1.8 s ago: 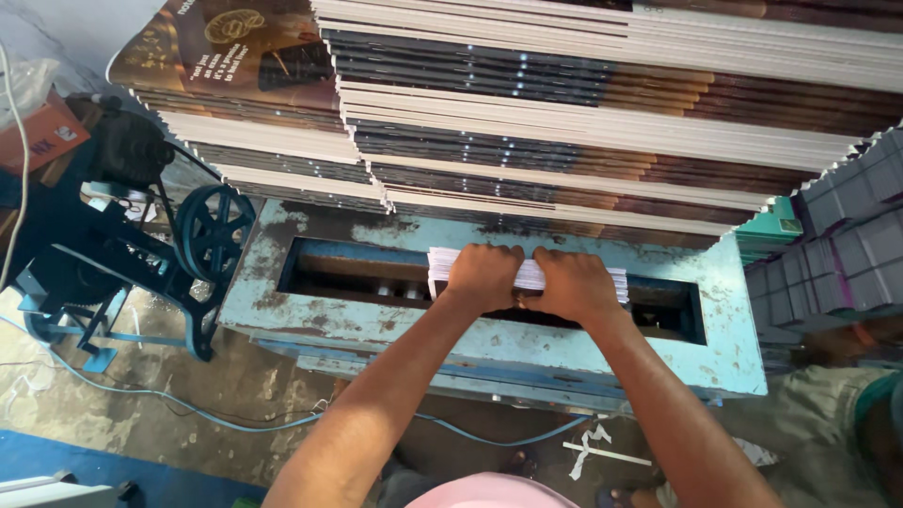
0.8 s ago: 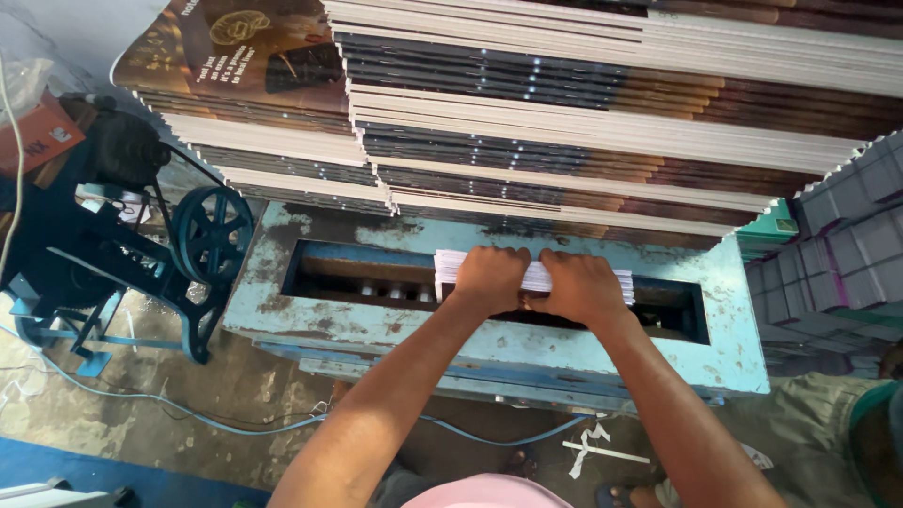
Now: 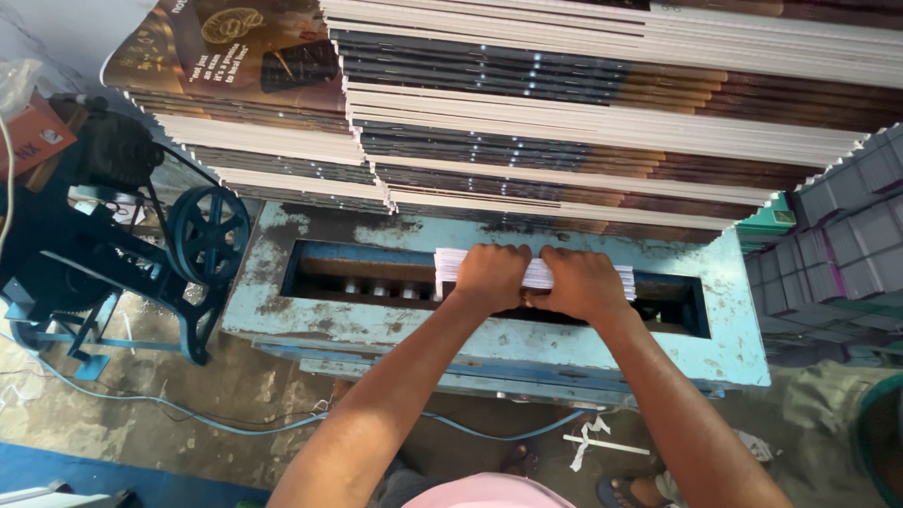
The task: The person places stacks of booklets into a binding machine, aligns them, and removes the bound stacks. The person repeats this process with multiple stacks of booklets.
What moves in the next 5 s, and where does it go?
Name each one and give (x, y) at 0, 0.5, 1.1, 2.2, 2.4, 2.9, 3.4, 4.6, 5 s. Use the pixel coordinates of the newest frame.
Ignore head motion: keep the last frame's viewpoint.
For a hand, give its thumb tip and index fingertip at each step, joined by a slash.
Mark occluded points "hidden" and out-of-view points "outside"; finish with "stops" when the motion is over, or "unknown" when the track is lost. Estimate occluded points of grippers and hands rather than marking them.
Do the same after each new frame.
stack of brown booklets: (535, 277) (533, 277) (535, 276) (528, 275) (527, 275) (525, 276) (523, 279) (646, 341) (704, 369)
left hand: (525, 302)/(515, 264) (523, 301)/(515, 265) (524, 302)/(515, 265) (488, 302)/(482, 252) (489, 304)/(477, 262) (489, 302)/(476, 262) (489, 306)/(476, 265) (592, 291)/(599, 297) (675, 348)/(660, 329)
right hand: (527, 300)/(553, 269) (527, 299)/(552, 268) (528, 302)/(554, 270) (528, 304)/(550, 266) (527, 302)/(549, 266) (529, 302)/(545, 259) (527, 302)/(532, 269) (724, 339)/(768, 307) (766, 391)/(728, 382)

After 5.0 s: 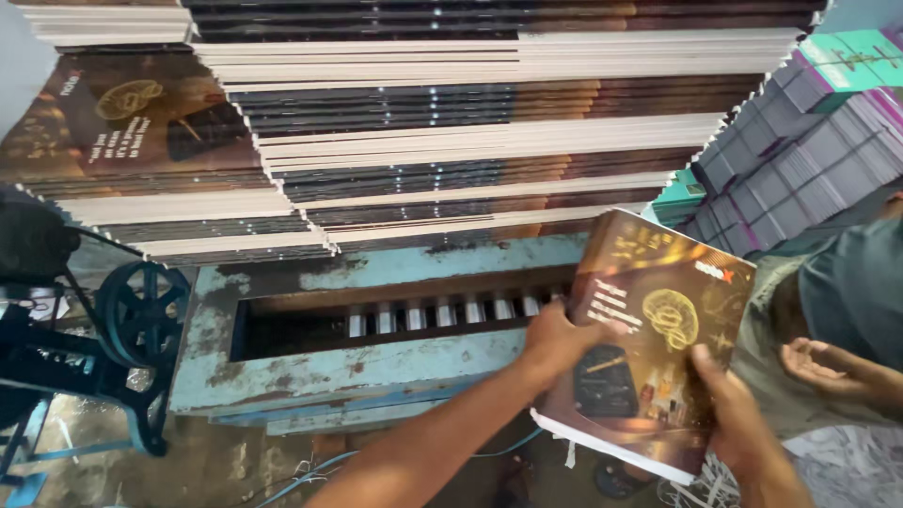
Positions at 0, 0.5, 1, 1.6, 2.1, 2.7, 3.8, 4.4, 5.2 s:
stack of brown booklets: (652, 346) (678, 348) (763, 339) (814, 347) (779, 331) (721, 359) (658, 358) (533, 330) (501, 332)
left hand: (619, 334)/(604, 318) (683, 361)/(629, 343) (805, 345)/(736, 322) (853, 366)/(852, 331) (775, 338)/(785, 271) (692, 352)/(694, 298) (601, 326)/(592, 295) (478, 302)/(478, 281) (454, 304)/(461, 305)
right hand: (710, 354)/(679, 353) (713, 370)/(678, 363) (776, 377)/(734, 348) (792, 359)/(747, 329) (775, 370)/(737, 342) (737, 397)/(704, 386) (735, 407)/(693, 375) (664, 412)/(716, 409) (560, 353)/(547, 328)

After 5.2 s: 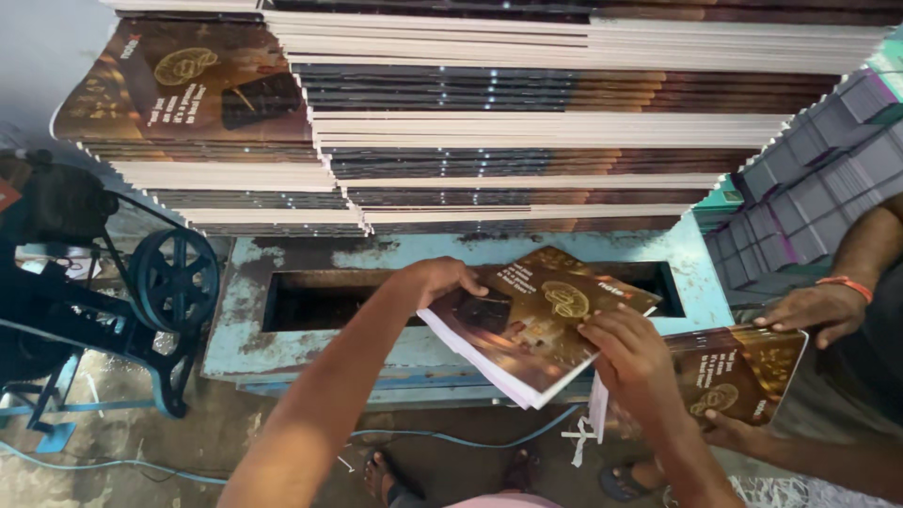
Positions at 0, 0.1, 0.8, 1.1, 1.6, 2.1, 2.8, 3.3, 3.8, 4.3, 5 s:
stack of brown booklets: (533, 322) (526, 313) (480, 292) (492, 288) (570, 278) hidden hidden hidden hidden hidden hidden
stack of brown booklets: (186, 93) (186, 93) (186, 93) (186, 93) (186, 93) (186, 93) (186, 93) (211, 99) (186, 100) (186, 112) (197, 190)
left hand: (486, 291)/(491, 293) (477, 286)/(482, 287) (461, 298)/(450, 267) (458, 303)/(460, 279) (553, 300)/(538, 280) (422, 197)/(420, 187) (104, 190)/(102, 172) (67, 151)/(83, 143) (35, 106)/(67, 131) (46, 118)/(55, 139) (55, 249)/(88, 217)
right hand: (595, 347)/(584, 320) (578, 325)/(574, 303) (502, 308)/(488, 266) (512, 303)/(499, 267) (580, 289)/(568, 258) (693, 307)/(710, 247) (310, 251)/(328, 191) (278, 224)/(328, 166) (276, 233)/(311, 173) (255, 246)/(286, 196) (305, 225)/(302, 210)

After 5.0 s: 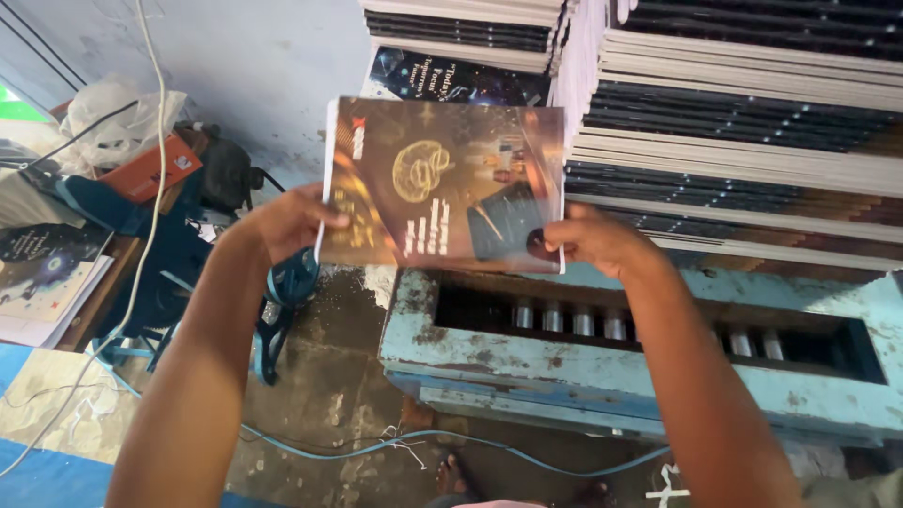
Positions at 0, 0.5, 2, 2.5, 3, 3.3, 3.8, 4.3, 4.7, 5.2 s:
stack of brown booklets: (444, 183) (488, 275) (638, 287) (634, 282) (652, 284) (654, 288) (635, 275) (659, 279) (652, 283) (698, 283)
left hand: (345, 221)/(358, 195) (433, 357)/(408, 311) (575, 373)/(551, 340) (572, 362)/(543, 325) (587, 370)/(557, 338) (591, 373)/(558, 336) (707, 350)/(649, 255) (680, 313)/(645, 247) (671, 311)/(640, 258) (719, 315)/(688, 269)
right hand: (547, 230)/(536, 216) (584, 282)/(552, 245) (684, 300)/(670, 260) (680, 296)/(666, 268) (696, 302)/(686, 272) (698, 299)/(687, 272) (700, 293)/(684, 258) (697, 294)/(683, 270) (699, 310)/(694, 280) (746, 320)/(742, 303)

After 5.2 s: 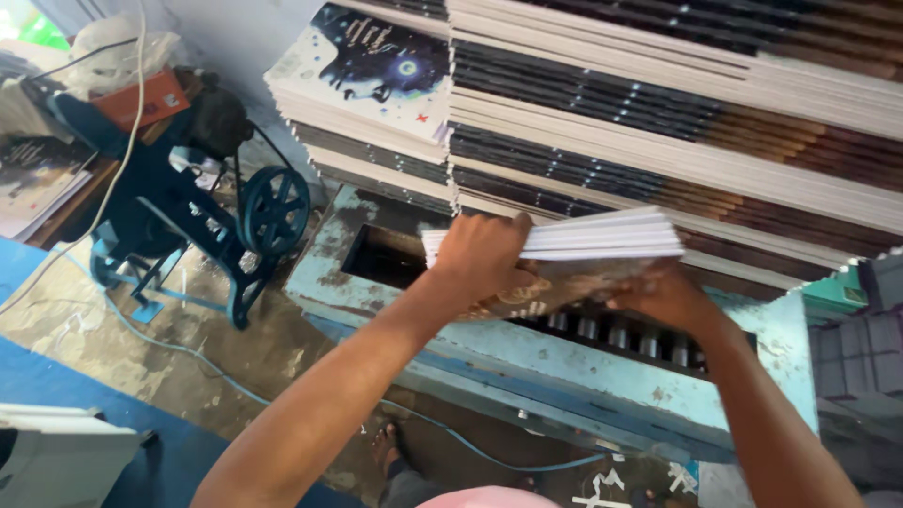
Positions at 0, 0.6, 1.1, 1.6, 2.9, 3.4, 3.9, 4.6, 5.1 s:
stack of brown booklets: (553, 260) (711, 302) (710, 316) (737, 328) (753, 384) (763, 319) (703, 315) (687, 315) (675, 312)
left hand: (537, 282)/(515, 234) (674, 318)/(661, 259) (677, 340)/(665, 278) (701, 349)/(687, 293) (706, 396)/(707, 347) (733, 339)/(714, 283) (675, 336)/(668, 277) (663, 341)/(655, 290) (637, 328)/(649, 280)
right hand: (614, 309)/(617, 293) (790, 367)/(802, 340) (792, 373)/(796, 353) (809, 391)/(817, 359) (841, 415)/(830, 376) (825, 380)/(826, 356) (777, 376)/(778, 342) (745, 349)/(740, 280) (725, 333)/(733, 284)

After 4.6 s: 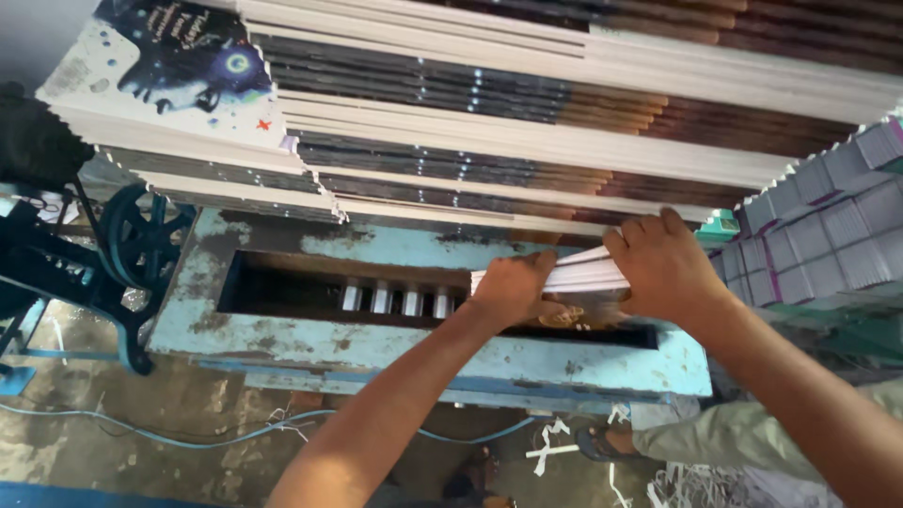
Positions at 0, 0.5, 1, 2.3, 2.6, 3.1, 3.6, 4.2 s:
stack of brown booklets: (578, 285) (569, 283) (498, 296) (452, 284) (450, 279) (454, 282) (454, 296) (446, 303)
left hand: (562, 313)/(547, 265) (538, 306)/(541, 255) (470, 309)/(486, 278) (430, 312)/(431, 233) (426, 313)/(438, 240) (420, 320)/(440, 269) (420, 310)/(427, 290) (418, 304)/(420, 296)
right hand: (632, 310)/(618, 243) (614, 296)/(614, 246) (527, 327)/(543, 283) (469, 262)/(480, 231) (482, 264)/(485, 246) (489, 249)/(493, 251) (489, 279)/(485, 264) (465, 276)/(447, 274)

